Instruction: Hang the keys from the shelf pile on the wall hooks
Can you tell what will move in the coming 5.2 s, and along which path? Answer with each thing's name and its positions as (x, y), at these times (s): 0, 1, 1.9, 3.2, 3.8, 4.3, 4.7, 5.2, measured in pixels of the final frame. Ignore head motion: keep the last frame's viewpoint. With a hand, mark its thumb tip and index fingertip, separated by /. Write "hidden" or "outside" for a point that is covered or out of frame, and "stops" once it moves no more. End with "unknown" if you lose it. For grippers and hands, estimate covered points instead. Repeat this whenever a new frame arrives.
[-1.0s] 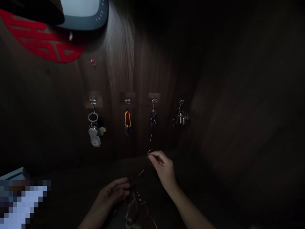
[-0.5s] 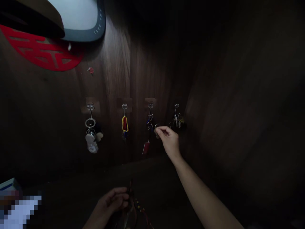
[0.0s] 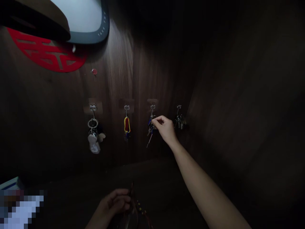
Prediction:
orange-brown strap keychain: (133, 212) (133, 212) (133, 212) (128, 193) (127, 180) (130, 180) (131, 181) (132, 183)
left hand: (125, 198)/(128, 194) (127, 198)/(129, 194) (119, 194)/(123, 191) (126, 203)/(129, 190) (116, 187)/(117, 181) (116, 189)/(120, 179) (118, 189)/(119, 181) (119, 187)/(119, 182)
right hand: (153, 120)/(154, 122) (157, 150)/(154, 144) (138, 191)/(127, 193) (136, 184)/(132, 181) (142, 173)/(141, 172) (143, 174)/(139, 167) (143, 173)/(142, 171) (147, 175)/(147, 173)

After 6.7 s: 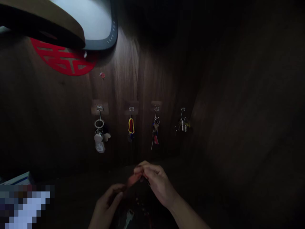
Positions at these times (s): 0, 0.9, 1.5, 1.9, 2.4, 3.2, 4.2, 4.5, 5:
orange-brown strap keychain: (134, 179) (132, 127) (130, 125) (131, 125) (130, 129) stops
silver key with red loop: (129, 218) (129, 218) (129, 218) (129, 218) (129, 218) (129, 218) (130, 201) (132, 193) (132, 191)
left hand: (124, 193)/(126, 188) (124, 193)/(126, 194) (125, 194)/(127, 196) (125, 195)/(128, 196) (123, 195)/(126, 194) (125, 201)/(129, 197) (132, 210)/(134, 206) (130, 204)/(132, 199) (129, 198)/(131, 189)
right hand: (144, 169)/(136, 173) (132, 118)/(128, 117) (129, 122)/(132, 121) (131, 132)/(135, 133) (137, 150)/(136, 150) (136, 200)/(137, 195) (128, 198)/(130, 199) (137, 180)/(137, 182) (140, 175)/(144, 178)

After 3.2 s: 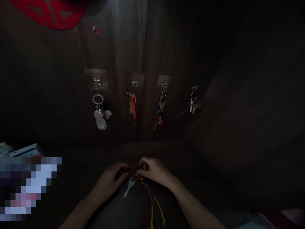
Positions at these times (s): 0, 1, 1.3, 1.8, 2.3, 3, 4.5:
silver key with red loop: (130, 185) (132, 173) (134, 167) (134, 165) (130, 161) (152, 145) (163, 108)
left hand: (127, 173)/(131, 169) (134, 180)/(136, 177) (132, 175)/(134, 171) (131, 171)/(133, 163) (126, 162)/(128, 167) (128, 162)/(129, 166) (129, 165)/(130, 168)
right hand: (138, 172)/(139, 168) (130, 171)/(132, 172) (139, 156)/(139, 158) (143, 152)/(146, 155) (141, 154)/(139, 153) (156, 144)/(155, 139) (170, 98)/(160, 91)

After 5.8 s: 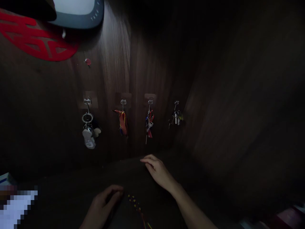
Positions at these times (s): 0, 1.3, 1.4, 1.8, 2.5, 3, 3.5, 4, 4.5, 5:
key on multicolored braided cord: (137, 205) (134, 184) (134, 180) (134, 171) (125, 185) (129, 189) (129, 148) (125, 106) (131, 119) (129, 126)
left hand: (121, 191)/(124, 191) (116, 193)/(118, 192) (114, 190)/(116, 189) (111, 193)/(114, 182) (119, 193)/(118, 178) (121, 190)/(122, 202) (115, 184)/(118, 179) (118, 191)/(121, 190) (118, 191)/(122, 190) (119, 193)/(123, 192)
right hand: (146, 163)/(139, 161) (136, 187)/(135, 184) (136, 181)/(134, 180) (137, 173)/(135, 167) (130, 177)/(129, 179) (125, 203)/(122, 183) (126, 152)/(126, 147) (125, 106)/(128, 105) (133, 118)/(135, 120) (130, 140)/(130, 139)

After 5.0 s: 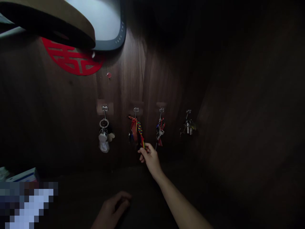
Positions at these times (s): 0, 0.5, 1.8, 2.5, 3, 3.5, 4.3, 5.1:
key bunch with white fob: (104, 139) (104, 139) (104, 139) (104, 139) (104, 139) (101, 142) (98, 133) (77, 205)
left hand: (129, 201)/(133, 201) (129, 202)/(133, 202) outside outside/(13, 183) (89, 150)/(87, 133) (109, 130)/(108, 132) (101, 122)/(106, 122) (95, 185)/(95, 184)
right hand: (141, 147)/(141, 146) (142, 175)/(140, 175) outside/(134, 228) (146, 213)/(155, 175) (109, 159)/(109, 146) (114, 139)/(102, 134) (115, 115)/(104, 111) (119, 119)/(104, 110)

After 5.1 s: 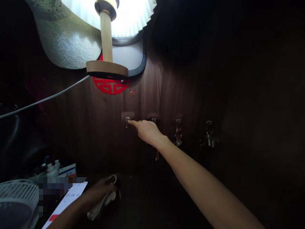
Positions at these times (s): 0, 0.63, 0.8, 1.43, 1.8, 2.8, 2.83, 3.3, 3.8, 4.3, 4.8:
key ring with red tag: (178, 143) hidden hidden hidden hidden hidden hidden (194, 168) (159, 209) hidden hidden
orange-brown strap keychain: (152, 137) (152, 137) (152, 135) (155, 125) (133, 196) (147, 196) (147, 196) hidden hidden hidden hidden
silver key with red loop: (178, 135) hidden hidden hidden hidden (184, 134) (184, 135) (176, 145) (158, 198) stops
key on multicolored braided cord: (157, 155) (157, 155) (158, 137) (157, 122) (135, 190) (149, 192) (149, 192) hidden hidden hidden hidden
key with blue fob: hidden hidden hidden hidden hidden hidden hidden (197, 138) (197, 138) (200, 133) hidden
left hand: (121, 184)/(120, 183) (152, 147)/(143, 136) (160, 139)/(151, 133) (162, 125)/(159, 128) (141, 197)/(140, 191) (196, 140)/(193, 143) (196, 139)/(192, 143) (195, 153)/(190, 154) (179, 160)/(174, 151) (198, 125)/(195, 130) (186, 184)/(183, 181)
right hand: (140, 128)/(129, 121) (169, 129)/(159, 123) (167, 128)/(157, 121) (168, 128)/(156, 123) (170, 130)/(157, 122) (195, 131)/(184, 123) (195, 131)/(184, 123) (201, 132)/(185, 124) (203, 134)/(185, 123) (200, 132)/(185, 123) (239, 134)/(228, 125)

